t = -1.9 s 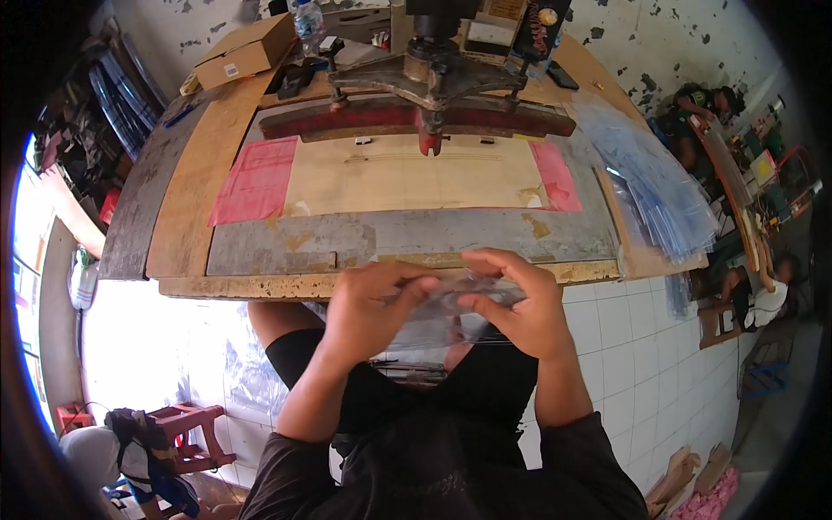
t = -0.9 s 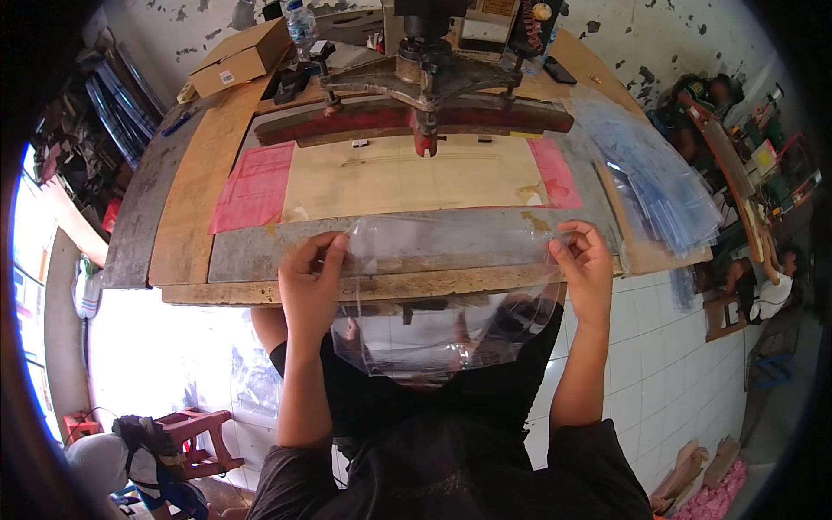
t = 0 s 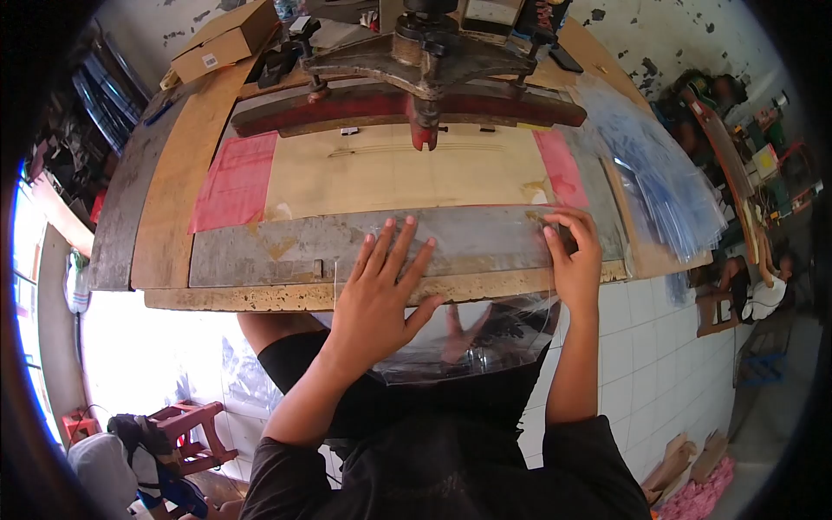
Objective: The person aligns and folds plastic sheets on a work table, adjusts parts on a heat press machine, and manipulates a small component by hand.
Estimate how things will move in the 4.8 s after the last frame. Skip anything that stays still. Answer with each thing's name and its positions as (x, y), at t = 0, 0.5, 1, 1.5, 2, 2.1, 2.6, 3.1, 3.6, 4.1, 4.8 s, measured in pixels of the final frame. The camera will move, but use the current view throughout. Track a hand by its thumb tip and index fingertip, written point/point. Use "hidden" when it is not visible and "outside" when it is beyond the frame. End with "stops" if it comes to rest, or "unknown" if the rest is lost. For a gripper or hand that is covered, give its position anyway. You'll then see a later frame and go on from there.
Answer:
right hand: (549, 229)/(551, 219) (544, 236)/(548, 224) (471, 236)/(473, 219) (470, 235)/(478, 226) (454, 267)/(449, 233) (444, 290)/(444, 240) (502, 280)/(512, 236) (508, 281)/(528, 237) (474, 297)/(476, 255) (534, 285)/(538, 256) (536, 276)/(548, 251)

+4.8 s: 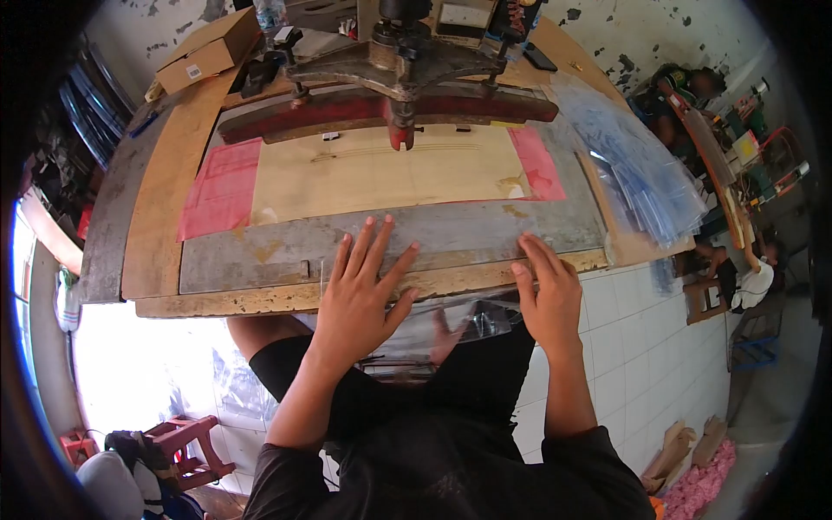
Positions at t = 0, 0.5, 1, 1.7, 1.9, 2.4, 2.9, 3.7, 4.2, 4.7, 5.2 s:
right hand: (516, 266)/(526, 241) (664, 187)/(627, 139) (530, 184)/(486, 167) (459, 226)/(450, 188) (433, 229)/(424, 186) (429, 249)/(418, 207) (500, 255)/(500, 207) (508, 248)/(524, 214) (518, 241)/(525, 197) (540, 219)/(546, 192) (537, 218)/(543, 190)

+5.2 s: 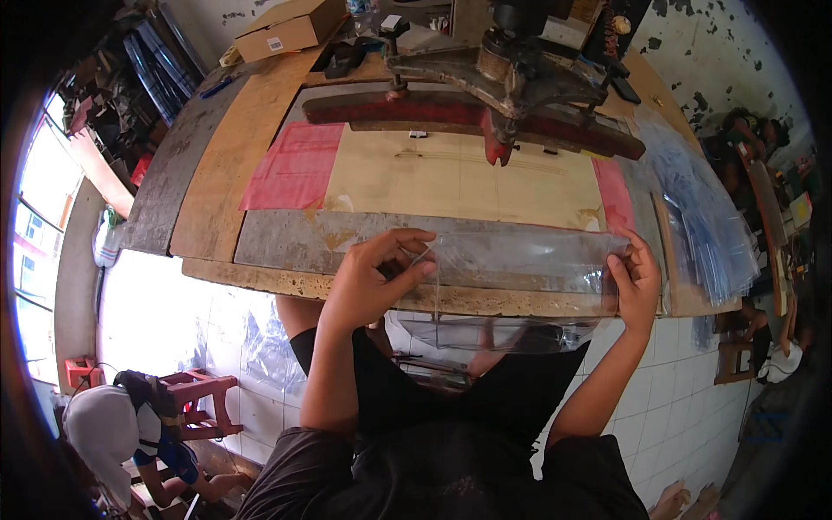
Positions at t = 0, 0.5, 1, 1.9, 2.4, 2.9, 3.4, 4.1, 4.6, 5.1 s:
left hand: (430, 267)/(426, 236) (431, 269)/(427, 238) (431, 269)/(427, 238) (435, 277)/(430, 249) (429, 272)/(416, 266) stops
right hand: (610, 257)/(620, 229) (611, 257)/(620, 229) (610, 257)/(620, 230) (635, 247)/(647, 227) stops

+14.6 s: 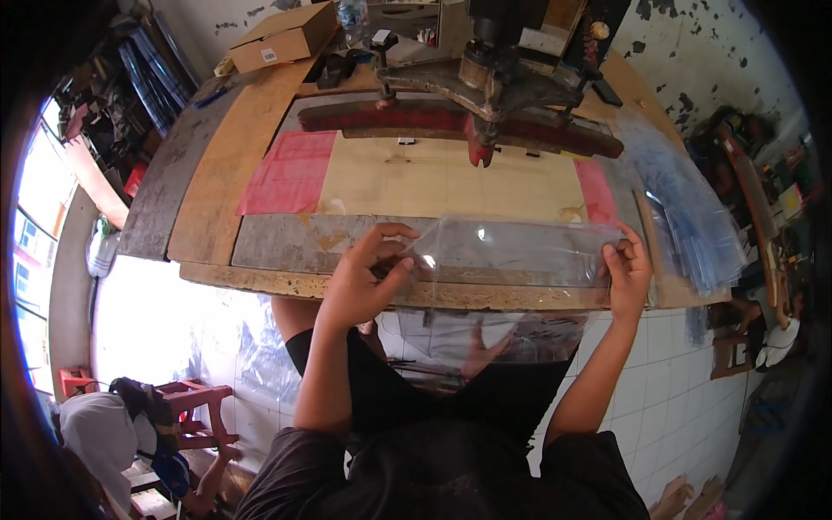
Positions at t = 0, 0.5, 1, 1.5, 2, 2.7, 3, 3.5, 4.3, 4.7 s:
left hand: (411, 261)/(410, 242) (428, 266)/(431, 255) (426, 249)/(430, 234) (428, 251)/(431, 234) (426, 251)/(429, 234) (427, 250)/(431, 234) (417, 242)/(422, 228) stops
right hand: (606, 245)/(616, 223) (600, 258)/(611, 232) (598, 258)/(607, 234) (596, 261)/(605, 234) (591, 258)/(597, 231) (592, 261)/(602, 234) (589, 267)/(599, 234) (592, 266)/(598, 255) (590, 277)/(592, 274) (591, 277)/(593, 272)

